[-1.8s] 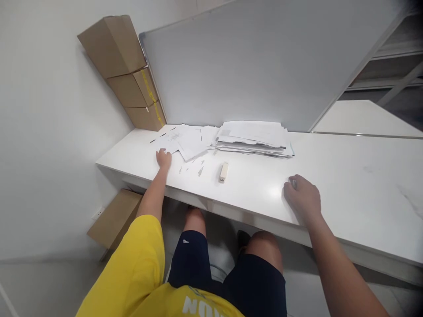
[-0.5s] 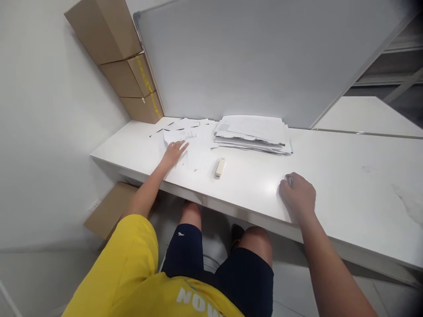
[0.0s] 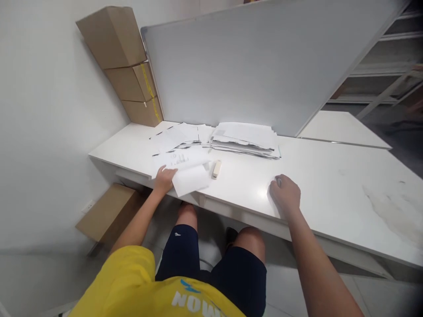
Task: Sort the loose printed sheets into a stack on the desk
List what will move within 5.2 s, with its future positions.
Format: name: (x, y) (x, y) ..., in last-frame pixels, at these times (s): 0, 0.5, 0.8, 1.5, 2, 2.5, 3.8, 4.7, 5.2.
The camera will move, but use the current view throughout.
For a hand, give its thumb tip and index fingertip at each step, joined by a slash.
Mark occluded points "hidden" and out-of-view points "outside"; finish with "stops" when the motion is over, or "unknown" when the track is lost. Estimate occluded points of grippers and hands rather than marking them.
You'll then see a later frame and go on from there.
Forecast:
small plain white sheet: (192, 180) (195, 259) (205, 256) (218, 216) (218, 211) (208, 192) (232, 188) (245, 133) (245, 134)
printed cover sheets with round logo: (180, 160) (204, 200) (212, 202) (242, 203) (303, 199) (302, 200) (302, 200) (302, 200) (265, 205)
left hand: (174, 174)/(178, 171) (179, 220)/(190, 219) (189, 229)/(202, 220) (199, 208)/(208, 195) (201, 206)/(207, 199) (203, 210)/(213, 207) (218, 172)/(227, 168) (217, 166)/(219, 161) (225, 173)/(232, 167)
right hand: (274, 182)/(273, 179) (250, 220)/(234, 216) (243, 221)/(241, 219) (262, 232)/(261, 228) (343, 223)/(370, 217) (218, 206)/(219, 206) (250, 204)/(254, 207) (275, 146)/(295, 143) (258, 229)/(248, 208)

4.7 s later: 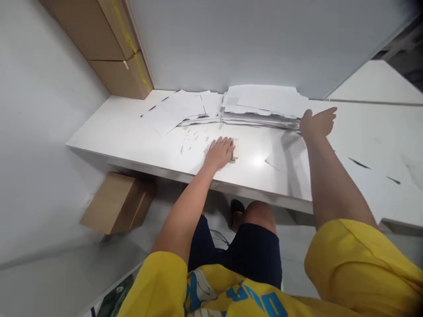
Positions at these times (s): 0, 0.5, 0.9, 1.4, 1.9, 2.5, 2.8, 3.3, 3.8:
printed cover sheets with round logo: (344, 180) (301, 194) (271, 202) (271, 199) (274, 191) (281, 196) (284, 152) (287, 89) (262, 103)
left hand: (232, 148)/(232, 141) (247, 157)/(252, 149) (241, 151)/(247, 147) (243, 156)/(249, 147) (241, 150)/(242, 142) (240, 152)/(241, 141) (234, 147)/(231, 136) (229, 148)/(224, 139) (229, 149)/(224, 140)
right hand: (303, 117)/(327, 111) (285, 216)/(274, 195) (257, 225)/(245, 205) (256, 224)/(244, 203) (255, 213)/(247, 193) (274, 213)/(261, 194) unknown

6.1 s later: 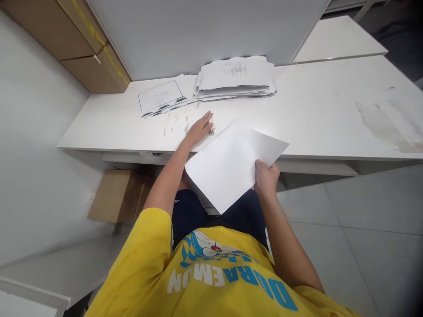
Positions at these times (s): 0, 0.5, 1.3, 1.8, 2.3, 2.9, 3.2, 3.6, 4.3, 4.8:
cream stapler: (210, 127) (209, 123) (201, 125) (205, 125) (207, 128) (207, 128) (208, 129) (208, 129) (208, 126) (208, 124)
white sheets with blank back: (231, 164) (228, 153) (346, 98) (232, 63) (232, 82) (229, 76) stops
printed sheets with black border: (161, 96) (161, 96) (161, 96) (161, 96) (161, 96) (154, 107) (155, 110) (156, 111) (143, 66) (229, 161)
left hand: (213, 123)/(215, 113) (214, 124)/(215, 113) (208, 128)/(206, 115) (213, 133)/(210, 116) (217, 133)/(214, 117) (215, 137)/(213, 120) (215, 137)/(212, 120) (215, 135)/(213, 119) (214, 135)/(212, 116) (204, 127)/(212, 117)
right hand: (256, 161)/(256, 159) (249, 157)/(252, 153) (332, 116)/(331, 113) (213, 83)/(210, 81) (199, 98)/(200, 87) (165, 119)/(166, 113) (164, 124)/(166, 120) (166, 122)/(166, 114) (194, 107)/(183, 92) (257, 180)/(243, 170)

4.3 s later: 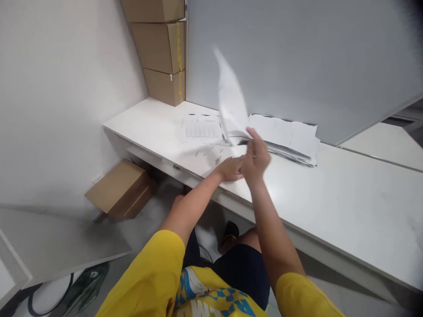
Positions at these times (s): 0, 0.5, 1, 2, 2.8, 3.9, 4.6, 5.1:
printed sheets with black border: (231, 101) (267, 214) (264, 203) (257, 191) (261, 181) (287, 121) (278, 130) (278, 130)
small sheet with printed table: (202, 130) (202, 130) (202, 130) (202, 130) (202, 130) (202, 130) (207, 146) (207, 171)
left hand: (246, 175)/(251, 158) (239, 163)/(250, 158) (236, 159)/(247, 155) (226, 145)/(232, 144) (257, 159)/(260, 156) (225, 147)/(221, 140) (221, 161)/(220, 146) (209, 188)/(216, 185)
right hand: (248, 146)/(244, 130) (285, 247)/(274, 229) (280, 229)/(261, 211) (271, 212)/(260, 201) (259, 205)/(252, 187) (288, 136)/(281, 128) (283, 178)/(299, 163) (239, 236)/(234, 228)

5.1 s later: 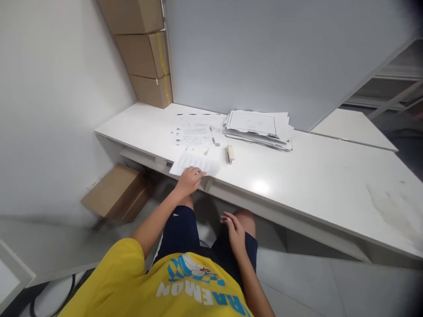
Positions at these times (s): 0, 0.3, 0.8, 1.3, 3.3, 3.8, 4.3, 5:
small sheet with printed table: (196, 165) (226, 181) (246, 176) (246, 168) (237, 171) (253, 140) (266, 115) (255, 125)
left hand: (199, 180)/(206, 177) (231, 201)/(234, 198) (202, 194)/(209, 187) (194, 214)/(195, 210) (197, 196)/(193, 196) unknown
right hand: (229, 220)/(225, 215) (237, 193)/(228, 192) (257, 184)/(251, 183) (256, 172)/(264, 172) (233, 177)/(232, 171) unknown

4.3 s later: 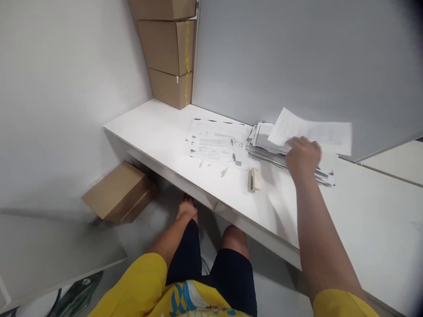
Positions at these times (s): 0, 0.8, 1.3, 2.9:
small sheet with printed table: (312, 134) (289, 141) stops
printed sheets with QR codes: (215, 147) (215, 147) (213, 150) (271, 224)
left hand: (195, 207)/(192, 203) (188, 206)/(185, 204) (187, 207)/(185, 204) unknown
right hand: (291, 150)/(282, 145) (252, 157)/(253, 146) (208, 161)/(215, 151) (263, 240)/(252, 224)

